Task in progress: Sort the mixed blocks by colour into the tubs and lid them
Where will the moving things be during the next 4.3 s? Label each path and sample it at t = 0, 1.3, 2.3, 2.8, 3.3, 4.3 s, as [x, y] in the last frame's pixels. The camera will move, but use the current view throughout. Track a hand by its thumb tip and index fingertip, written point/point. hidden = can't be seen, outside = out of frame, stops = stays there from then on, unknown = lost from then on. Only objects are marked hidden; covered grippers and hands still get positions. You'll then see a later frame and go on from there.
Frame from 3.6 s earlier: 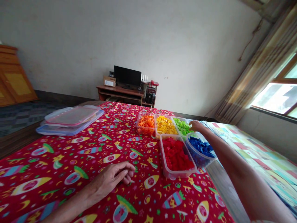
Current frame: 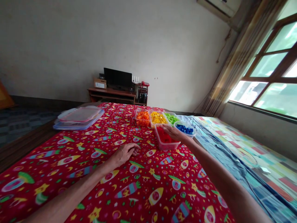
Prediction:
clear rectangular lid: [84, 113] [84, 113] [86, 112] [87, 112] [109, 113] [142, 115]
left hand: [135, 150]/[138, 150] [135, 150]/[139, 151] [88, 121]/[86, 120] [83, 111]/[83, 112] unknown

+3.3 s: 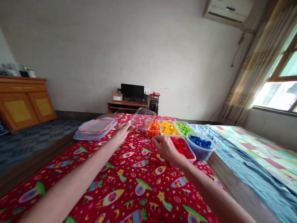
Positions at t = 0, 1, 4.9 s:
clear rectangular lid: [120, 123] [152, 123] [140, 115]
right hand: [154, 141]/[156, 148] [161, 127]/[160, 127] [153, 123]/[150, 120]

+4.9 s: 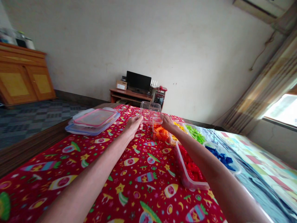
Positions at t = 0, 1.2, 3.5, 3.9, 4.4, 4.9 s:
clear rectangular lid: [151, 113] [161, 124] stops
left hand: [146, 116]/[141, 121] [156, 128]/[153, 135] [154, 127]/[152, 133] [152, 123]/[151, 133] [157, 128]/[153, 133] [156, 127]/[153, 134]
right hand: [162, 123]/[159, 118] [172, 125]/[172, 127] [161, 124]/[159, 124] [165, 119]/[164, 120] [167, 135]/[166, 137] [167, 135]/[166, 139]

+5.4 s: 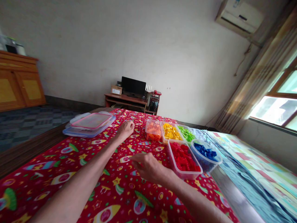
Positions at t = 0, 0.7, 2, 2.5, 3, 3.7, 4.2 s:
pink-rimmed clip lid: [91, 121] [94, 121] [177, 139] [186, 158] [185, 164] [187, 161] [187, 163]
left hand: [133, 126]/[134, 128] [99, 127]/[100, 128] [159, 140]/[163, 142] [171, 155]/[174, 154] [167, 159]/[164, 166] [174, 164]/[165, 174] [175, 165]/[167, 178]
right hand: [137, 164]/[134, 169] [126, 182]/[120, 183] [200, 176]/[197, 176] [201, 176]/[200, 182] [202, 181]/[197, 178] [198, 164]/[193, 165] [202, 172]/[195, 164]

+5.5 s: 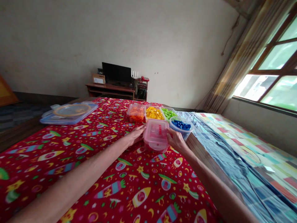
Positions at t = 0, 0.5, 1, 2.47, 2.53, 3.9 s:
left hand: [149, 127]/[150, 127] [150, 128]/[147, 130] [149, 129]/[146, 129] [147, 130]/[148, 134] [148, 131]/[149, 135] unknown

